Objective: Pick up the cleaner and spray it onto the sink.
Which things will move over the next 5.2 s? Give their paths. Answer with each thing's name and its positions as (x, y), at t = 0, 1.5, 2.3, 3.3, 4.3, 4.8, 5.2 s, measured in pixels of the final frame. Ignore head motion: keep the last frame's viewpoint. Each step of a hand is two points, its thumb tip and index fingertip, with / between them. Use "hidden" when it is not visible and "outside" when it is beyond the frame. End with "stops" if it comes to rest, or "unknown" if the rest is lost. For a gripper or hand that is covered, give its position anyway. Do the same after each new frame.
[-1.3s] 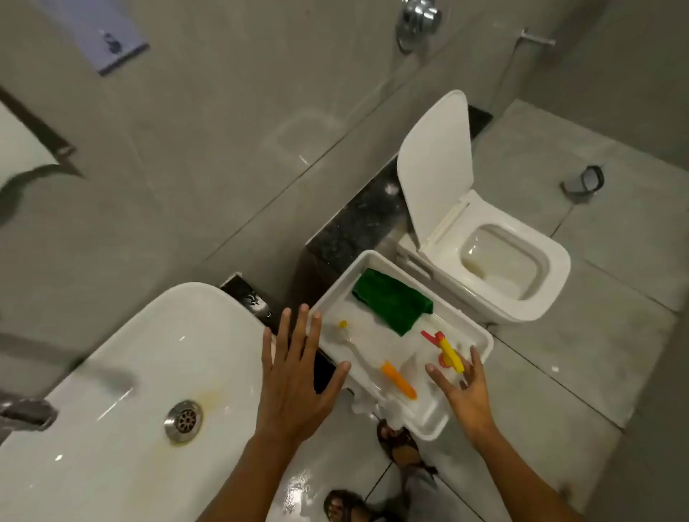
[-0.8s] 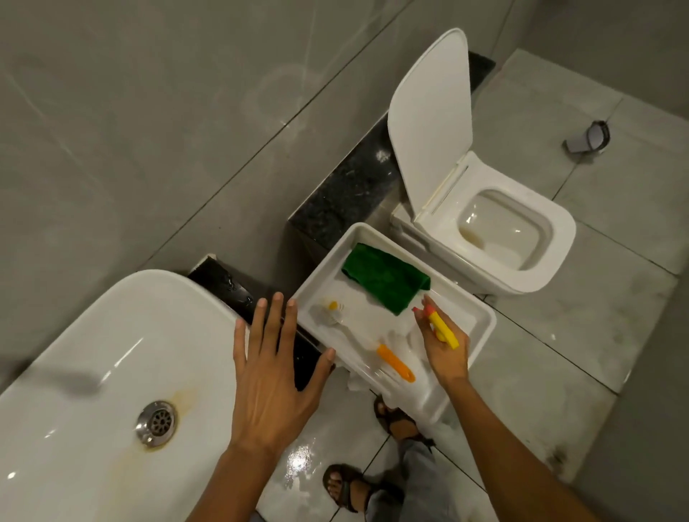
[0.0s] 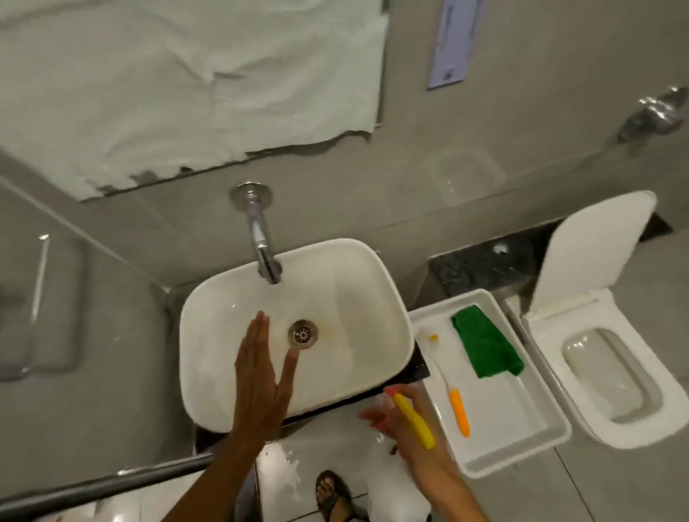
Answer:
clear spray bottle with yellow and red trigger: (396, 443) (360, 465) (338, 509) (398, 449) (435, 426) (520, 391) (517, 389)
left hand: (292, 348)/(265, 317) (221, 357)/(205, 341) (218, 359)/(202, 343) (219, 357)/(205, 342) (325, 334)/(302, 304) (458, 334)/(434, 292) (449, 328)/(430, 292)
right hand: (381, 397)/(383, 393) (363, 372)/(366, 366) (301, 408)/(312, 396) (369, 347)/(379, 343) (435, 352)/(432, 335) (530, 348)/(535, 340) (532, 357)/(543, 347)

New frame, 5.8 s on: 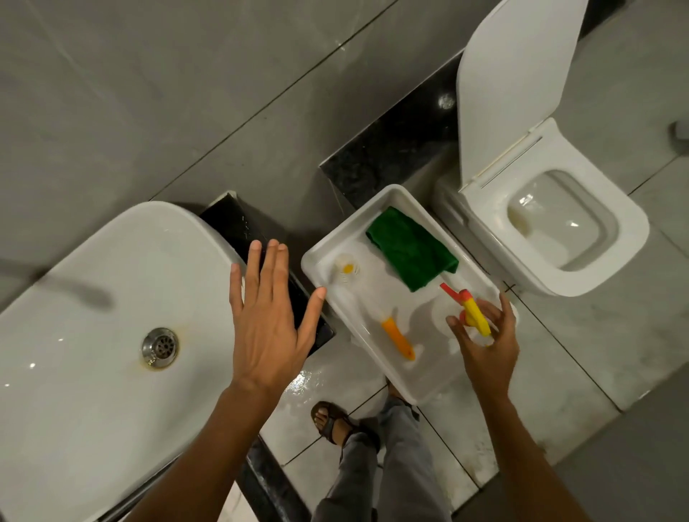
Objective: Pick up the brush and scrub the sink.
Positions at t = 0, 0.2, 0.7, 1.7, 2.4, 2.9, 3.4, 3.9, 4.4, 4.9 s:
white scrub brush with orange handle: (380, 313) (380, 313) (376, 316) (100, 502) (97, 404) (32, 487) (141, 435) (79, 350) (64, 516) (140, 342)
left hand: (316, 285)/(277, 245) (316, 285)/(276, 246) (315, 285)/(276, 245) (16, 455)/outside outside outside outside outside outside outside
right hand: (452, 319)/(494, 294) (427, 364)/(442, 363) (384, 325)/(391, 316) (161, 469)/(185, 439) (136, 396)/(143, 357) (83, 462)/(92, 425) (196, 427)/(196, 380) (118, 351)/(118, 313) (138, 492)/(128, 440) (179, 354)/(181, 307)

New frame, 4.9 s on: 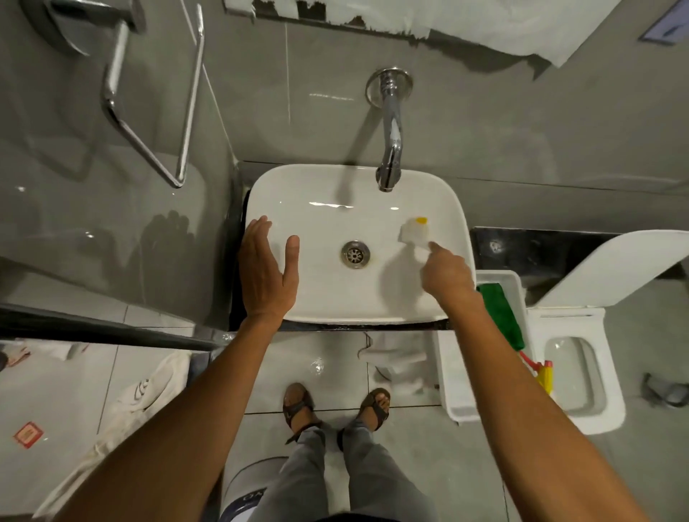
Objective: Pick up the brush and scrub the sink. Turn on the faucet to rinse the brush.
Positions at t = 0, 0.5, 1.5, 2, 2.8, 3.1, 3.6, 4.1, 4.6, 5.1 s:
white scrub brush with orange handle: (428, 248) (354, 304) (399, 268) (403, 276) (403, 283) (408, 290) (403, 283) (406, 277) stops
chrome faucet handle: (388, 178) (388, 178) (393, 162) (392, 164) (388, 175) (385, 176) (383, 176) (384, 176) stops
left hand: (291, 237)/(268, 222) (306, 255)/(288, 248) (415, 176)/(385, 187) (402, 179)/(384, 192) (398, 178)/(392, 168) (391, 178)/(389, 168) (394, 178)/(385, 165) (397, 179)/(389, 164) (402, 174)/(380, 154) (405, 174)/(378, 149)
right hand: (434, 269)/(434, 246) (367, 320)/(369, 302) (403, 289)/(410, 265) (408, 296)/(409, 274) (416, 302)/(401, 299) (419, 301)/(397, 297) (417, 297)/(397, 295) (410, 291)/(400, 281) (405, 289)/(399, 277) (409, 281)/(400, 277)

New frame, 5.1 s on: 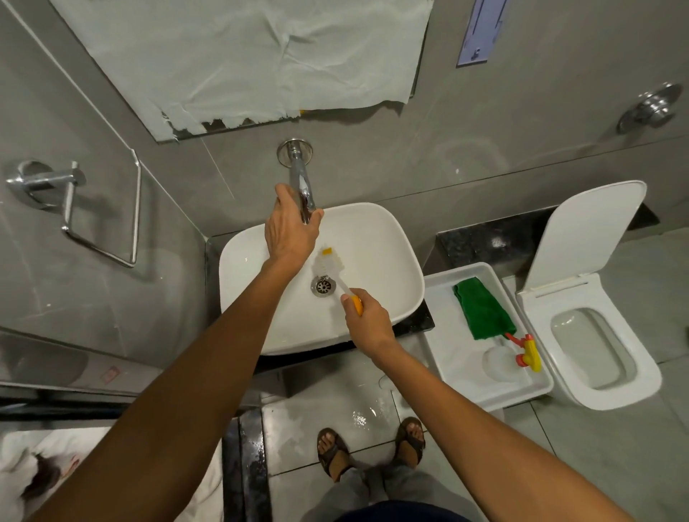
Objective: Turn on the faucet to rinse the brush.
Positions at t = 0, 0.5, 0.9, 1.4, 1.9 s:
white scrub brush with orange handle: (346, 287) (424, 280) (499, 319) (458, 332) (455, 334)
left hand: (319, 211)/(293, 199) (345, 249)/(338, 277) (450, 287)/(425, 259) (449, 276)/(421, 250) (445, 278)/(420, 253)
right hand: (348, 292)/(347, 292) (433, 294)/(418, 295) (505, 327)/(496, 326) (467, 336)/(463, 334) (460, 339)/(463, 337)

